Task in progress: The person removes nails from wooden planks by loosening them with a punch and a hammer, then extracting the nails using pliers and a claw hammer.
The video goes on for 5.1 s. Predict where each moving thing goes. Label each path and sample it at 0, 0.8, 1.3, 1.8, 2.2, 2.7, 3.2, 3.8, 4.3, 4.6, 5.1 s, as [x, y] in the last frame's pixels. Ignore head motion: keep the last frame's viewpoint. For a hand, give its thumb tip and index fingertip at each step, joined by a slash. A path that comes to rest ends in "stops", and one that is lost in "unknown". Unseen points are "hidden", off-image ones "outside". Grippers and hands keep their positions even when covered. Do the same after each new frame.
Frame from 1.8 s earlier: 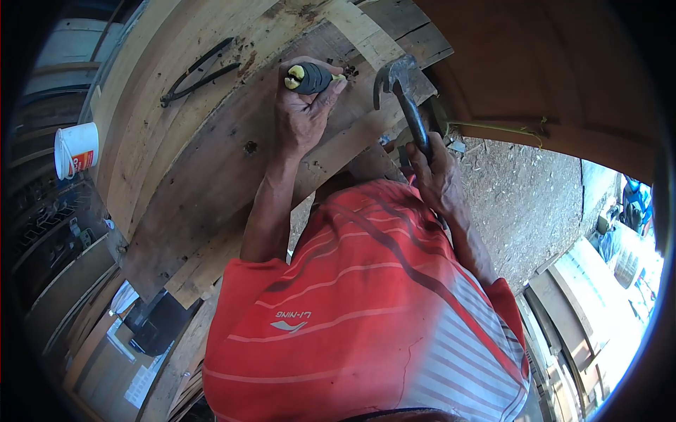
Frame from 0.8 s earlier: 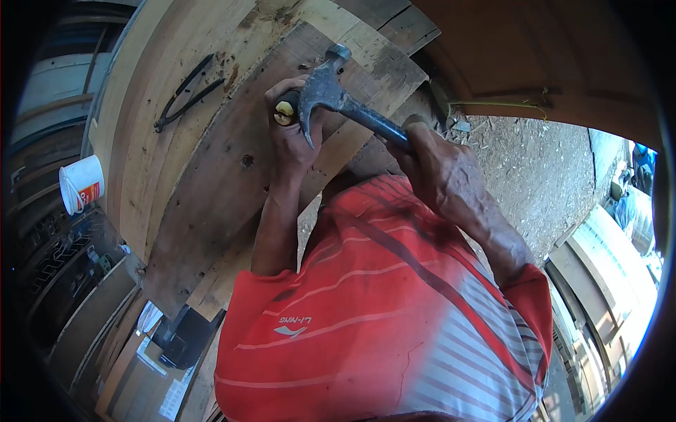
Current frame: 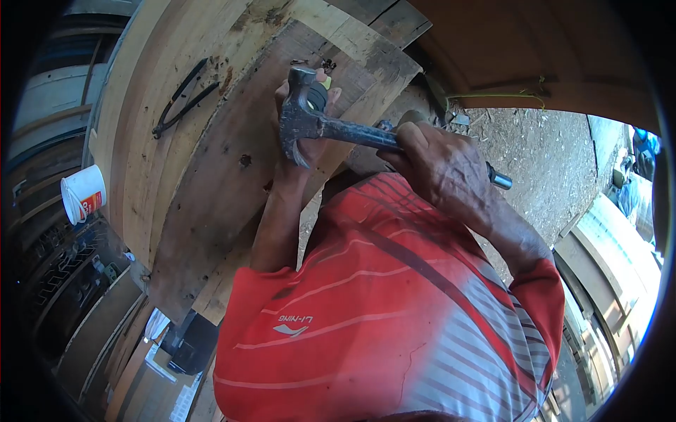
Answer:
claw hammer: [368, 136] [374, 131] [420, 112] [417, 128] [419, 130] [410, 131] [410, 131] [406, 127] [411, 124] [419, 103] [375, 2]
chisel with black-wrapped yellow handle: [318, 94] [325, 86] [327, 119] [326, 115] [297, 103] [319, 96] [297, 91] [281, 84] [262, 34] [265, 38] [274, 34]
left hand: [329, 97]/[312, 79] [334, 98]/[316, 78] [346, 107]/[344, 100] [342, 111]/[341, 102] [315, 100]/[307, 81] [335, 111]/[336, 101] [305, 95]/[291, 76] [294, 86]/[268, 73] [267, 27]/[271, 16] [255, 15]/[263, 18] [287, 24]/[277, 12]
right hand: [382, 166]/[403, 141] [386, 157]/[402, 132] [421, 138]/[426, 141] [418, 151]/[422, 153] [419, 153]/[423, 154] [411, 154]/[419, 156] [412, 156]/[421, 157] [410, 152]/[420, 153] [407, 145]/[415, 145] [410, 127]/[421, 132] [358, 27]/[373, 37]

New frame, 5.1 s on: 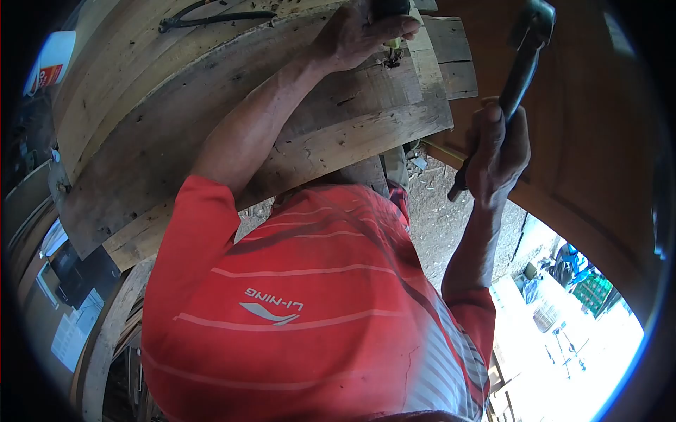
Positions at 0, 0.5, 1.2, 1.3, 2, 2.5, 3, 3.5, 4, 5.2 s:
claw hammer: [511, 97] [454, 76] [489, 144] [487, 148] [549, 185] [577, 171] [516, 139] [487, 144] [458, 132] [476, 180]
chisel with black-wrapped yellow handle: [391, 23] [390, 41] [427, 25] [435, 27] [451, 46] [452, 45] [459, 39] [466, 130] [442, 121] [462, 171]
wide brown plank with nail holes: [211, 118] [211, 118] [211, 118] [211, 118] [211, 118] [211, 118] [211, 118] [211, 118] [233, 118] [262, 158]
left hand: [414, 28]/[411, 9] [409, 26]/[408, 18] [460, 37]/[436, 39] [465, 38]/[437, 43] [464, 71]/[452, 61] [460, 74]/[454, 65] [473, 58]/[459, 64] [489, 151]/[470, 135] [308, 153]/[305, 77] [282, 206]/[318, 164]
right hand: [490, 104]/[479, 108] [449, 97]/[464, 101] [481, 151]/[472, 163] [479, 158]/[470, 165] [536, 188]/[520, 170] [558, 156]/[539, 146] [511, 143]/[491, 150] [443, 153]/[463, 143] [435, 134]/[441, 129] [458, 187]/[454, 177]

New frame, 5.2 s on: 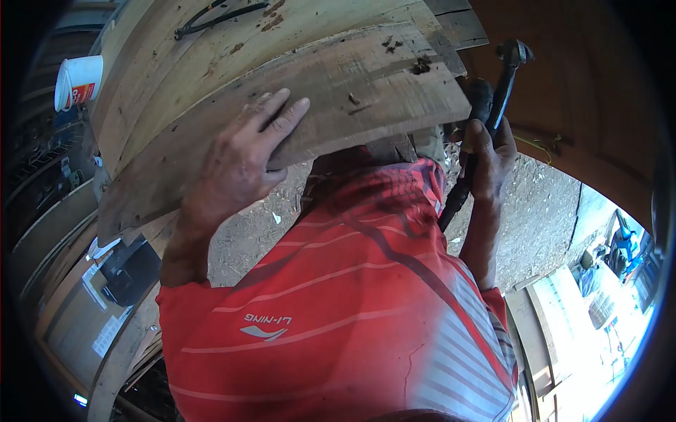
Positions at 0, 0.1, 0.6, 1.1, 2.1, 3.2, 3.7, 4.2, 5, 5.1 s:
claw hammer: [496, 114] [497, 106] [478, 115] [450, 107] [467, 109] outside outside outside stops
chisel with black-wrapped yellow handle: [477, 105] [479, 99] [464, 108] [434, 109] [453, 111] outside outside outside stops
long black pincer pliers: [217, 15] [217, 15] [217, 15] [217, 15] [217, 15] [196, 20] [133, 53] [212, 27] [405, 5] [410, 6]
wide brown plank with nail holes: [269, 121] [247, 98] [232, 37] [239, 34] [267, 77] [250, 96] stops
left hand: [282, 156]/[306, 104] [255, 117]/[263, 65] [232, 5]/outside [236, 11]/outside [292, 108]/[292, 66] [195, 34]/[188, 30] [115, 40]/[120, 38] [130, 25]/[156, 1] [386, 22]/[383, 14] [392, 26]/[388, 19]
right hand: [474, 121]/[473, 117] [475, 112]/[476, 108] [463, 119]/[463, 116] [434, 127]/[438, 116] [458, 127]/[465, 114] outside outside outside outside outside

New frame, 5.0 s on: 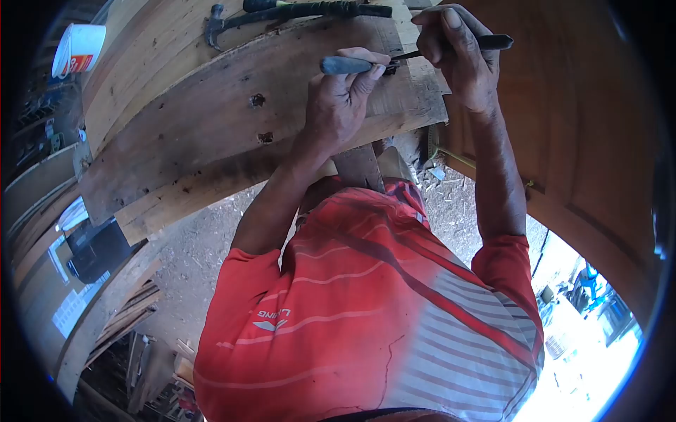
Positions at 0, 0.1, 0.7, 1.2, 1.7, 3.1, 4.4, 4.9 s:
long black pincer pliers: [399, 58] [405, 60] [437, 77] [432, 93] [437, 107] [495, 66] [407, 127] [403, 129]
left hand: [377, 71]/[377, 61] [382, 75]/[380, 67] [390, 79]/[389, 74] [397, 90]/[389, 74] [392, 96]/[354, 68] [418, 113]/[412, 101] [155, 63]/[162, 70] [162, 61]/[163, 67]
right hand: [453, 13]/[415, 20] [454, 16]/[415, 26] [477, 43]/[406, 33] [453, 98]/[417, 114] [454, 102]/[401, 104] [578, 43]/[524, 38] [509, 141]/[466, 108] [503, 142]/[461, 111]

